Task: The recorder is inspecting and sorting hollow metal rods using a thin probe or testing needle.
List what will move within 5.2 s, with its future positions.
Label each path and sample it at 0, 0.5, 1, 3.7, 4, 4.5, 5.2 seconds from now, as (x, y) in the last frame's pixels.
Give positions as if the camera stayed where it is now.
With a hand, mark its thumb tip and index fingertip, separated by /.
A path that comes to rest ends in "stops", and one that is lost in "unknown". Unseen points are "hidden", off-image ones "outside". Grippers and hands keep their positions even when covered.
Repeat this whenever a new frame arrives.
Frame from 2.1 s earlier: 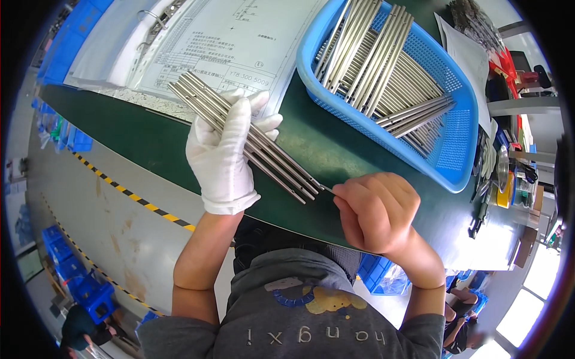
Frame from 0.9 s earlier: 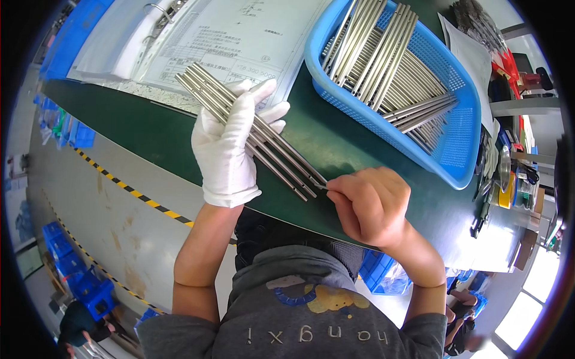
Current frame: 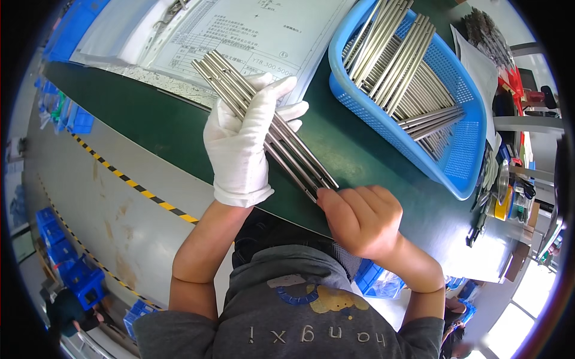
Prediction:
bundle of steel rods: (265, 125) (265, 125) (265, 124) (344, 221) (369, 244) (326, 199) (189, 178)
thin metal probe pin: (320, 192) (316, 192) (311, 192) (422, 299) (435, 282) (397, 274) (370, 207)
left hand: (266, 86)/(264, 79) (266, 87)/(263, 77) (265, 87)/(264, 79) (369, 235)/(377, 213) (332, 235)/(328, 205) (294, 162)/(321, 162) (206, 164)/(215, 128)
right hand: (327, 195)/(328, 191) (321, 199)/(322, 196) (317, 198)/(321, 192) (457, 287)/(426, 276) (473, 267)/(443, 250) (428, 258)/(402, 251) (380, 205)/(379, 199)

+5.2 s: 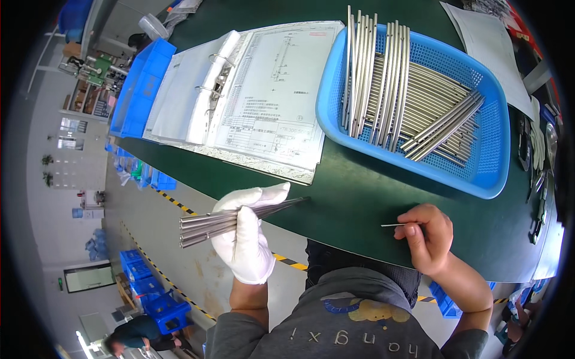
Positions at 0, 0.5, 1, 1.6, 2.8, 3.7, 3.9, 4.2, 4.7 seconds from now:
bundle of steel rods: (238, 218) (237, 209) (236, 217) (283, 161) (309, 168) stops
thin metal probe pin: (395, 225) (376, 216) (371, 221) hidden hidden (364, 209) (365, 210) (355, 210) (361, 212)
left hand: (245, 210)/(251, 189) (236, 198)/(242, 180) (250, 206)/(259, 189) (275, 139)/(285, 128) (302, 149)/(306, 138) stops
right hand: (405, 222)/(402, 216) (388, 239)/(378, 223) (386, 246)/(372, 227) (390, 225)/(386, 206) (364, 215)/(364, 204) (371, 214)/(367, 207) stops

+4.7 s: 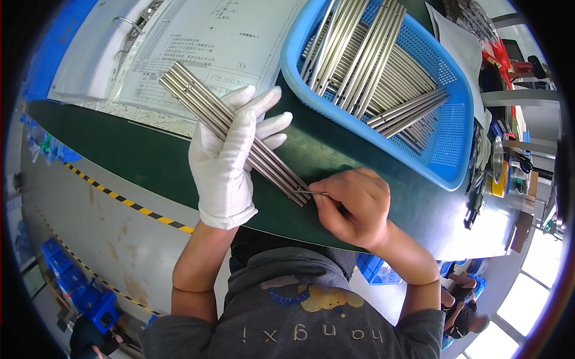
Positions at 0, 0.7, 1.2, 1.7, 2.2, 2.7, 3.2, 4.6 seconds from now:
bundle of steel rods: (236, 135) (242, 133) (242, 132) (208, 121) (399, 99) (411, 103) (404, 103) (404, 103)
bundle of steel rods: (372, 57) (372, 57) (372, 57) (372, 57) (372, 57) (372, 57) (341, 48) (243, 174)
thin metal probe pin: (310, 192) (306, 203) hidden hidden hidden hidden hidden (341, 213)
left hand: (241, 107)/(245, 91) (259, 108)/(252, 93) (262, 110)/(250, 94) (202, 61)/(226, 51) (419, 105)/(411, 86) (402, 124)/(377, 111) (362, 37)/(336, 29) (250, 143)/(275, 113)
right hand: (318, 196)/(317, 189) (315, 205)/(315, 199) (314, 207)/(313, 205) (349, 220)/(351, 214) (340, 227)/(347, 222) (331, 226)/(335, 219) (332, 225)/(337, 219) (347, 216)/(350, 212)

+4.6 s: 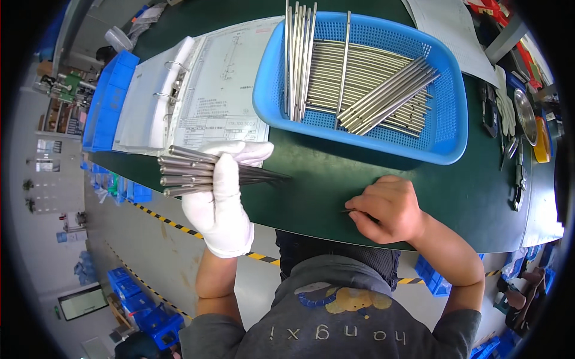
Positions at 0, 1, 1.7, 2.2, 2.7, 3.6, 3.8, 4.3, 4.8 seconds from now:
bundle of steel rods: (220, 173) (265, 169) (258, 171) (257, 174) (255, 176) (251, 175) (255, 168) stops
thin metal probe pin: (348, 211) (321, 194) (317, 198) (314, 202) (308, 207) (310, 203) (314, 201) (305, 207) (314, 209)
left hand: (222, 157)/(237, 140) (243, 132)/(247, 126) (243, 136)/(243, 130) (238, 138)/(240, 129) (236, 140)/(237, 132) (215, 150)/(228, 131) (229, 141)/(236, 123) (246, 149)/(240, 126) (248, 144)/(243, 126)
right hand: (355, 213)/(356, 208) (333, 196)/(327, 189) (332, 197)/(322, 189) (323, 204)/(321, 197) (322, 209)/(313, 202) (320, 204)/(313, 198) (323, 202)/(315, 195) (321, 208)/(312, 202) (324, 209)/(321, 203)

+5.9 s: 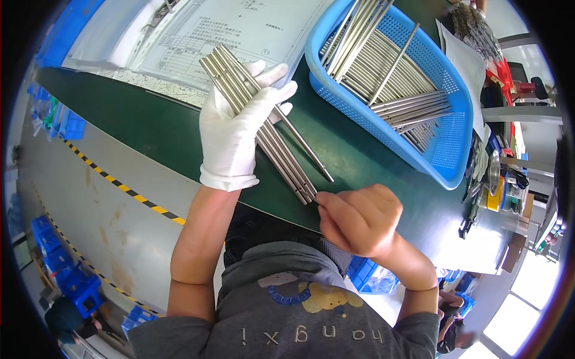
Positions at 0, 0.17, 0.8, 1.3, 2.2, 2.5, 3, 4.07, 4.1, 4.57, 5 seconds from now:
bundle of steel rods: (262, 126) (262, 125) (266, 123) (264, 125) (275, 131) (281, 134) (283, 135) (285, 134) (285, 134) (285, 134) (270, 135)
thin metal probe pin: (314, 197) (312, 197) (318, 192) (311, 197) (333, 135) (291, 67) (277, 71) (271, 76) (272, 76) (277, 73) (267, 77)
left hand: (274, 87)/(259, 67) (273, 86)/(257, 66) (275, 87)/(259, 67) (275, 88)/(261, 66) (281, 99)/(276, 78) (286, 105)/(287, 84) (296, 109)/(291, 87) (298, 108)/(287, 91) (298, 109)/(287, 92) (291, 106)/(288, 89) (272, 94)/(289, 93)
right hand: (330, 201)/(327, 195) (327, 201)/(322, 195) (329, 195)/(327, 189) (319, 199)/(318, 192) (348, 139)/(352, 133) (307, 74)/(309, 64) (299, 76)/(296, 68) (295, 81)/(292, 68) (295, 81)/(291, 69) (298, 81)/(293, 70) (291, 78)/(288, 72)

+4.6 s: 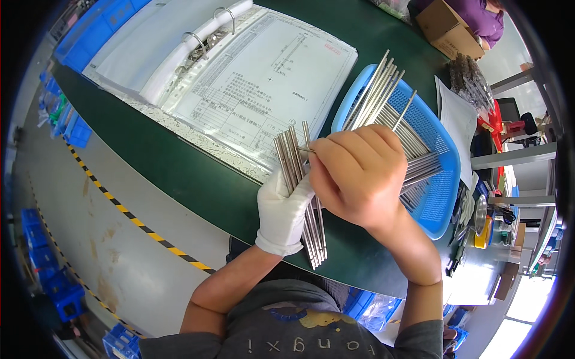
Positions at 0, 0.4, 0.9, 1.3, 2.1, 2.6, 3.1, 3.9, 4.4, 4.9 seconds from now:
bundle of steel rods: (303, 196) (291, 197) (292, 197) (294, 198) (296, 196) (298, 196) (297, 197) (305, 162) (396, 156) (401, 164)
thin metal probe pin: (306, 150) (297, 151) (298, 152) (295, 149) (290, 154) (287, 154) (282, 158) (518, 191) (534, 196) (529, 191)
left hand: (310, 173)/(308, 157) (296, 162)/(309, 161) (296, 161)/(311, 156) (298, 162)/(309, 165) (297, 162)/(305, 162) (299, 161)/(307, 161) (294, 162)/(300, 152) (301, 56)/(339, 92) (418, 156)/(406, 143) (425, 161)/(406, 148)
right hand: (321, 157)/(320, 150) (316, 154)/(315, 150) (312, 159)/(316, 152) (310, 158)/(311, 151) (303, 159)/(310, 159) (304, 162)/(309, 160) (300, 168)/(306, 166) (519, 208)/(514, 200) (528, 215)/(524, 206) (529, 211)/(525, 201)

